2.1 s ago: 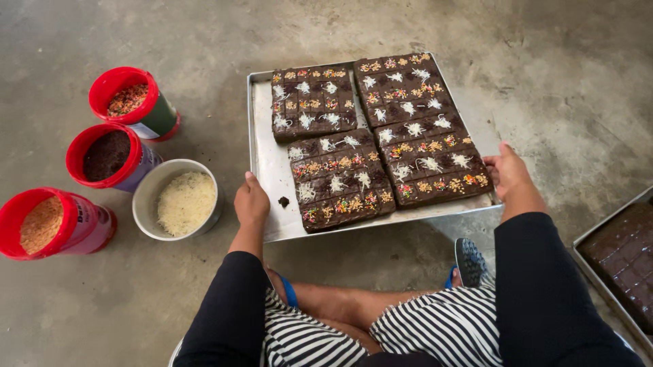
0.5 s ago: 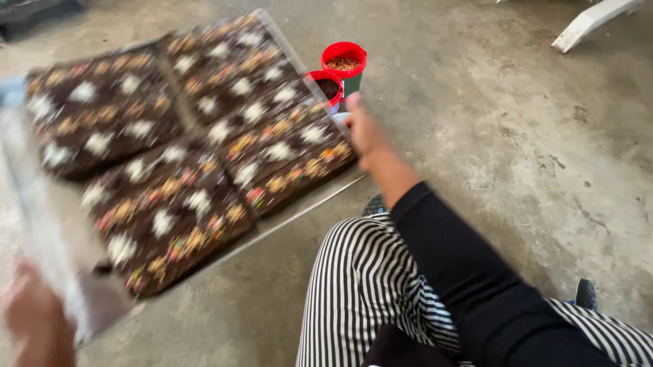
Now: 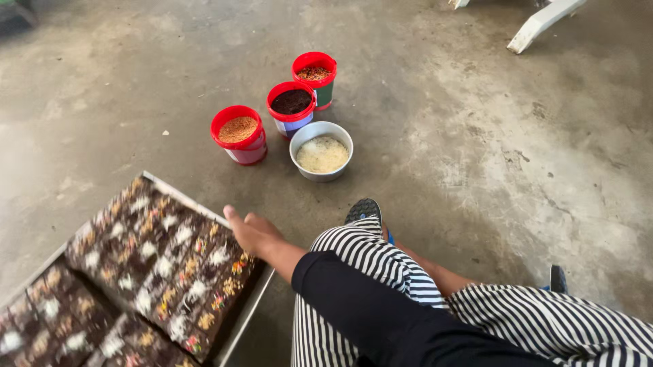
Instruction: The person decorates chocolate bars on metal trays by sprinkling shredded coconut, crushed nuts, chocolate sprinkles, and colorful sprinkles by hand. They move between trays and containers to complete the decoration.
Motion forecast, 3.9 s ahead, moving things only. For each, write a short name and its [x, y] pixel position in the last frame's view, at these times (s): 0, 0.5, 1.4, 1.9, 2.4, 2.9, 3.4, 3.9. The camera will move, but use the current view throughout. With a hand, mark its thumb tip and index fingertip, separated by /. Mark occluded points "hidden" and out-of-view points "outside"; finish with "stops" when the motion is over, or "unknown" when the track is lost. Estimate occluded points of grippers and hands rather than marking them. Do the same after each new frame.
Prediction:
metal tray of decorated chocolate cakes: [128, 296] [109, 340] [192, 271] stops
metal tray of plain chocolate cakes: outside outside outside outside outside outside [609, 229] [471, 175]
right hand: [226, 207]/[244, 231] [220, 213]/[252, 224] [263, 167]/[263, 182] [604, 187]/[616, 179] outside outside outside [550, 274]/[554, 269]

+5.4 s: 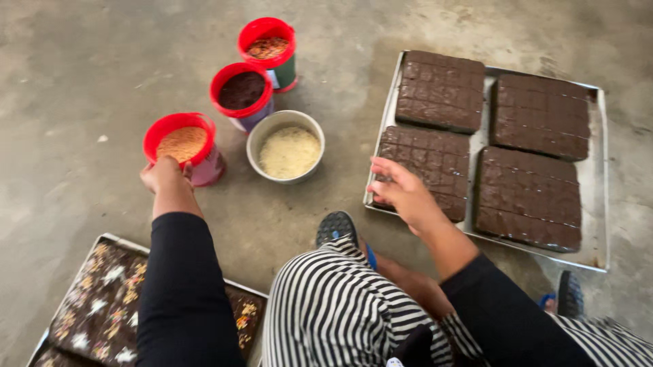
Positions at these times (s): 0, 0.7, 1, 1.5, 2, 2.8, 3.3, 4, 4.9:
red tub of crushed nuts: [185, 148] [322, 135] [346, 143] [333, 158] [339, 166] stops
left hand: [170, 154]/[153, 151] [287, 129]/[288, 128] [325, 136]/[327, 134] [313, 147]/[299, 158] [330, 106]/[305, 125] [345, 110]/[328, 127] [345, 100]/[329, 115] [348, 95]/[335, 108] [325, 92]/[331, 108]
right hand: [377, 184]/[373, 160] [360, 120]/[351, 119] [373, 124]/[370, 123] [357, 156]/[355, 153] [337, 167]/[329, 143] [327, 170]/[323, 157] [349, 118]/[330, 123] [452, 80]/[438, 110] [488, 93]/[470, 121]

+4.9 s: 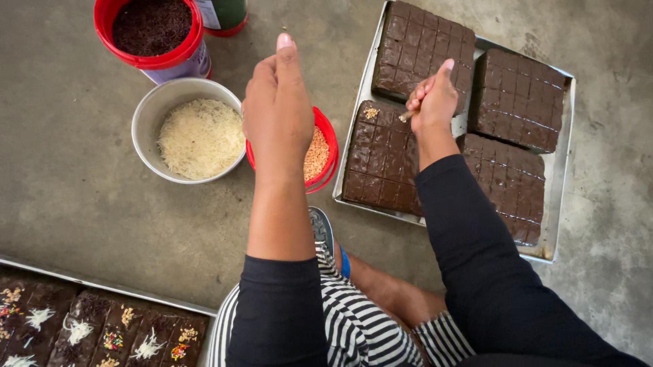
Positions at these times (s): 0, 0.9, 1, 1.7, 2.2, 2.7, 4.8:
left hand: [285, 41]/[289, 61] [273, 37]/[283, 64] [271, 35]/[282, 64] [273, 26]/[287, 54] [273, 25]/[283, 39] [280, 24]/[290, 50] [270, 18]/[266, 54]
right hand: [455, 61]/[433, 90] [516, 98]/[489, 108] [524, 103]/[498, 117] [493, 133]/[465, 147] [451, 109]/[427, 134] [435, 95]/[411, 123] unknown

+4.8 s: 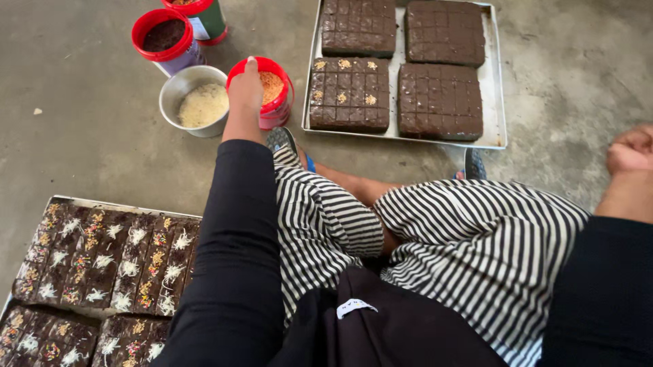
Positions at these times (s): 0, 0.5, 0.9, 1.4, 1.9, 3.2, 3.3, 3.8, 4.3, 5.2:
left hand: [252, 39]/[258, 70] [263, 22]/[276, 45] [266, 45]/[275, 73] [236, 90]/[212, 93] [255, 109]/[248, 110] [264, 59]/[249, 76] [260, 58]/[247, 76] [246, 55]/[247, 72] [248, 66]/[241, 71] [276, 71]/[280, 76]

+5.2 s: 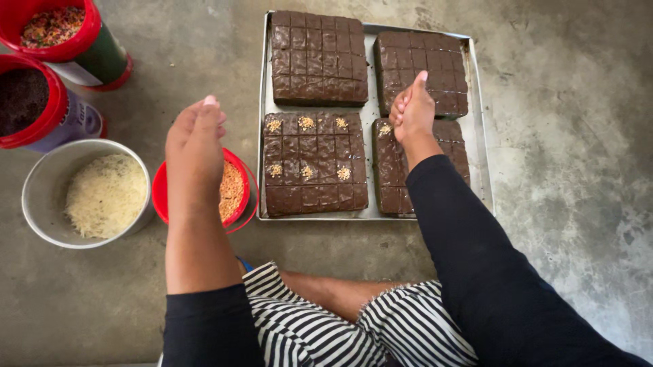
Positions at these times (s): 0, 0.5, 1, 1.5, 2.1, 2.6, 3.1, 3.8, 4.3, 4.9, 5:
left hand: [211, 101]/[217, 101] [207, 104]/[212, 101] [191, 102]/[198, 101] [176, 100]/[184, 99] [175, 88]/[185, 92] [192, 89]/[199, 92] [258, 105]/[263, 110] [235, 91]/[234, 94] [203, 95]/[195, 101] [210, 92]/[195, 94] [210, 91]/[197, 93]
right hand: [429, 74]/[411, 101] [475, 70]/[449, 94] [515, 73]/[486, 90] [518, 89]/[488, 105] [500, 117]/[476, 136] [467, 109]/[445, 133] [451, 102]/[428, 126] [387, 72]/[373, 107] [216, 185]/[211, 179] [227, 140]/[218, 150] [224, 140]/[215, 149]

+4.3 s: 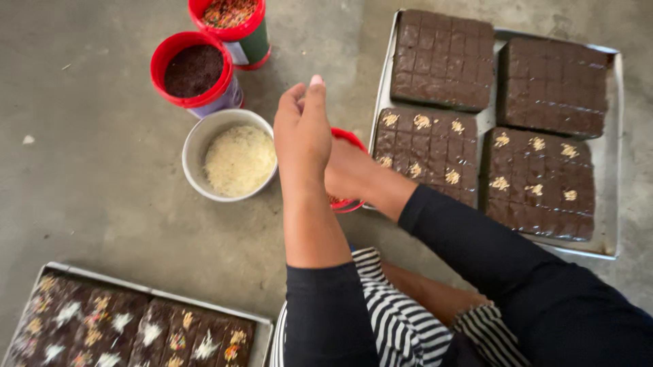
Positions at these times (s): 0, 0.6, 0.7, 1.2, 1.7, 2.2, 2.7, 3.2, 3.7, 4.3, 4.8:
left hand: [317, 84]/[302, 89] [326, 82]/[307, 83] [327, 80]/[310, 82] [327, 80]/[305, 75] [381, 92]/[369, 93] [365, 92]/[355, 91] [383, 98]/[366, 99] [396, 105]/[375, 104] [414, 124]/[391, 119] [422, 128]/[397, 123] [430, 125]/[403, 120]
right hand: [304, 169]/[300, 162] [320, 129]/[309, 137] [318, 128]/[307, 136] [360, 105]/[343, 121] [456, 5]/[443, 41] [499, 19]/[477, 43] [523, 31]/[497, 56] [544, 41]/[516, 68] outside/[541, 11] outside outside

